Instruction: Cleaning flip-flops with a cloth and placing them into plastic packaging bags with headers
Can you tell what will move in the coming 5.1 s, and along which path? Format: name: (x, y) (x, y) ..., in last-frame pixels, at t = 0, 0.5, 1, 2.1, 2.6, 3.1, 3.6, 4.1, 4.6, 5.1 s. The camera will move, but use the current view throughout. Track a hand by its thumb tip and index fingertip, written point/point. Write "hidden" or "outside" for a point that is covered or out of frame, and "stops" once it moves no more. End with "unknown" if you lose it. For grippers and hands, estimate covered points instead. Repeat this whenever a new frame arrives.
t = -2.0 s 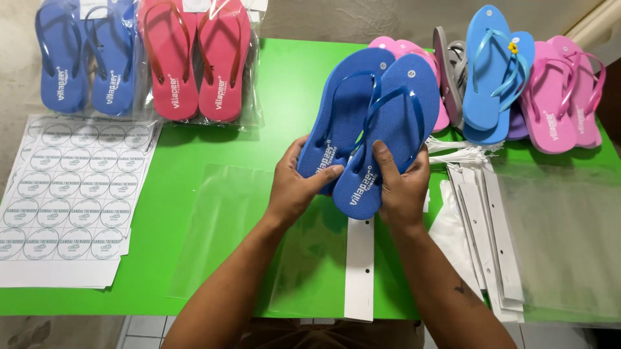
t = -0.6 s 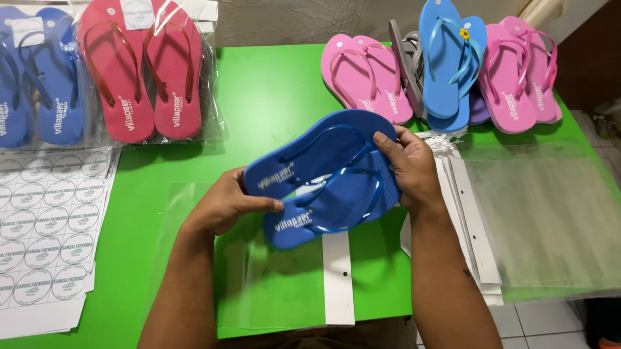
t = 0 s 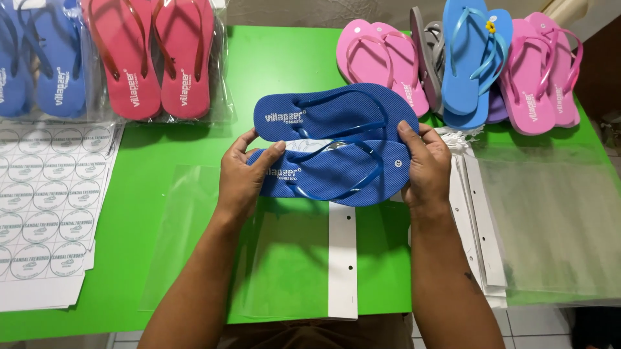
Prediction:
pair of dark blue flip-flops: (335, 145) (328, 151) (324, 152) (327, 146) (488, 188) (500, 243) (422, 276) (432, 274) (353, 266) (334, 251)
clear plastic bag with white header: (257, 244) (257, 244) (257, 244) (257, 244) (257, 244) (253, 241) (242, 238) (256, 227) (253, 244) (238, 219)
left hand: (286, 144)/(268, 129) (280, 138)/(273, 138) (278, 136)/(270, 144) (266, 118)/(261, 125) (368, 239)/(341, 208) (355, 254)/(338, 219) (326, 246)/(317, 214) (328, 260)/(337, 222) (349, 256)/(353, 218) (314, 276)/(304, 231)
right hand: (402, 121)/(405, 126) (400, 119)/(401, 127) (391, 120)/(384, 124) (388, 137)/(411, 92) (561, 214)/(592, 179) (563, 267)/(602, 238) (488, 269)/(493, 220) (488, 271)/(513, 213) (403, 270)/(419, 218) (372, 280)/(402, 217)

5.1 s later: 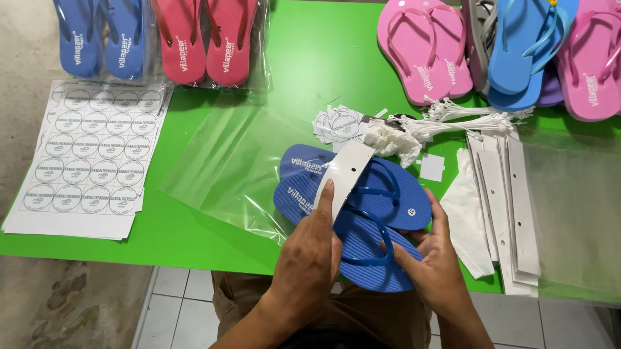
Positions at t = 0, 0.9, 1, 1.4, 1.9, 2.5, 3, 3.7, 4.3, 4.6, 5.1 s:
pair of dark blue flip-flops: (354, 215) (337, 213) (334, 213) (340, 209) (330, 216) (330, 213) (324, 202) (310, 203) (316, 179) (299, 183) (283, 180)
clear plastic bag with white header: (267, 179) (249, 181) (254, 181) (270, 179) (265, 174) (275, 175) (278, 174) (264, 171) (291, 171) (297, 184) (295, 189)
left hand: (333, 233)/(327, 188) (337, 198)/(341, 164) (342, 200)/(353, 167) (328, 244)/(316, 197) (296, 250)/(280, 226) (336, 232)/(322, 189) (344, 219)/(362, 188) (355, 214)/(358, 186) (340, 261)/(353, 227) (385, 268)/(398, 232) (275, 162)/(268, 139)
right hand: (389, 243)/(427, 189) (384, 223)/(393, 203) (372, 228)/(376, 207) (386, 214)/(388, 206) (361, 245)/(372, 212) (375, 226)/(376, 211) (376, 207)/(374, 199) (365, 226)/(367, 203) (361, 228)/(370, 200) (342, 208)/(354, 176) (344, 186)/(352, 169)

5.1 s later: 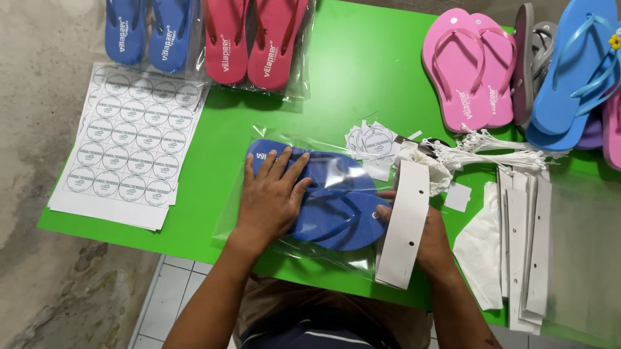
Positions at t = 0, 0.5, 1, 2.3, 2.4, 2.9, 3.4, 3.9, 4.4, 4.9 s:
pair of dark blue flip-flops: (315, 196) (311, 200) (310, 205) (314, 192) (310, 188) (309, 181) (305, 186) (310, 189) (300, 184) (300, 184)
clear plastic bag with white header: (325, 206) (325, 205) (324, 209) (328, 198) (326, 197) (328, 190) (324, 193) (325, 195) (316, 193) (316, 193)
left hand: (311, 180)/(305, 155) (265, 167)/(258, 142) (254, 176)/(250, 155) (253, 174)/(245, 151) (243, 167)/(241, 149) (272, 162)/(264, 134) (289, 165)/(281, 130) (275, 169)/(283, 132) (376, 146)/(368, 130) (374, 152)/(365, 125)
right hand: (373, 209)/(381, 190) (373, 237)/(371, 201) (371, 224)/(361, 213) (380, 242)/(369, 206) (375, 239)/(369, 204) (360, 219)/(375, 173) (338, 217)/(354, 172) (404, 242)/(403, 211) (418, 241)/(419, 222) (422, 242)/(423, 224)

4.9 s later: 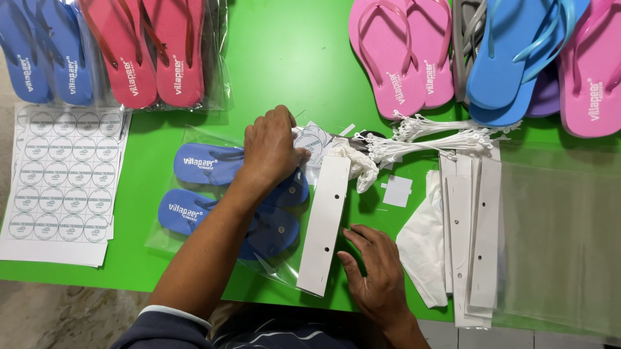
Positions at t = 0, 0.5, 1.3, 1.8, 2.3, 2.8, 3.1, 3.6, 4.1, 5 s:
pair of dark blue flip-flops: (236, 202) (236, 202) (236, 202) (236, 202) (236, 202) (236, 202) (235, 198) (239, 198) (238, 201) (244, 224)
clear plastic bag with white header: (250, 210) (250, 210) (250, 210) (250, 210) (250, 210) (250, 210) (251, 204) (257, 204) (258, 208) (264, 227)
single paper label with round logo: hidden hidden (320, 246) (309, 247) (324, 262) (380, 241) (341, 228) (285, 209) (289, 217) (289, 217)
left hand: (306, 155)/(288, 128) (307, 153)/(295, 137) (308, 252)/(304, 246) (282, 246)/(276, 247) (291, 268)/(277, 265) (177, 216)/(165, 208) (186, 223)/(167, 198) (188, 224)/(169, 200) (192, 224)/(171, 204) (209, 194)/(210, 169)
right hand: (341, 255)/(346, 233) (341, 255)/(345, 233) (328, 281)/(355, 237) (315, 254)/(314, 263) (327, 271)/(329, 279) (383, 246)/(381, 259) (338, 228)/(337, 241) (283, 207)/(292, 214) (332, 229)/(343, 240) (334, 182)/(333, 185)

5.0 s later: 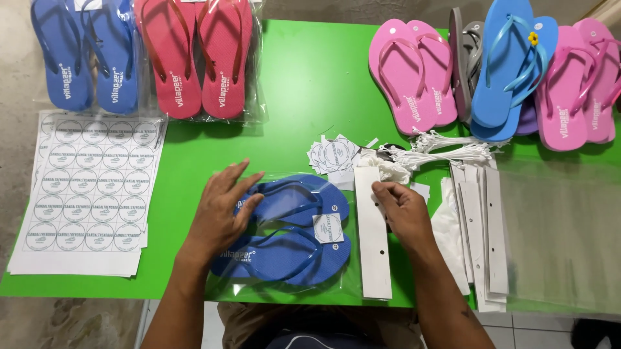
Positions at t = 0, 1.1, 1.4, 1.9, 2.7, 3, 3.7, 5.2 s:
pair of dark blue flip-flops: (281, 229) (289, 243) (281, 262) (239, 250) (274, 258) (280, 261) (285, 248) (300, 71)
clear plastic bag with white header: (299, 231) (303, 230) (286, 245) (236, 238) (277, 241) (281, 245) (284, 234) (302, 61)
single paper label with round logo: (328, 228) (321, 216) (292, 218) (237, 207) (281, 212) (284, 216) (274, 202) (300, 31)
pile of cut paper labels: (334, 155) (334, 155) (334, 155) (329, 156) (353, 163) stops
crumpled white cloth: (386, 168) (386, 168) (386, 168) (394, 176) (384, 181) stops
left hand: (262, 197)/(262, 174) (322, 149)/(322, 155) (260, 173)/(266, 181) (181, 182)/(191, 186) (230, 170)/(240, 179) (240, 173)/(243, 180) (218, 182)/(226, 192) (300, 139)/(285, 110)
right hand: (376, 184)/(370, 189) (427, 177)/(369, 183) (353, 183)/(343, 191) (317, 164)/(330, 128) (334, 162)/(332, 177) (330, 162)/(329, 173) (326, 234)/(318, 214) (315, 109)/(333, 94)

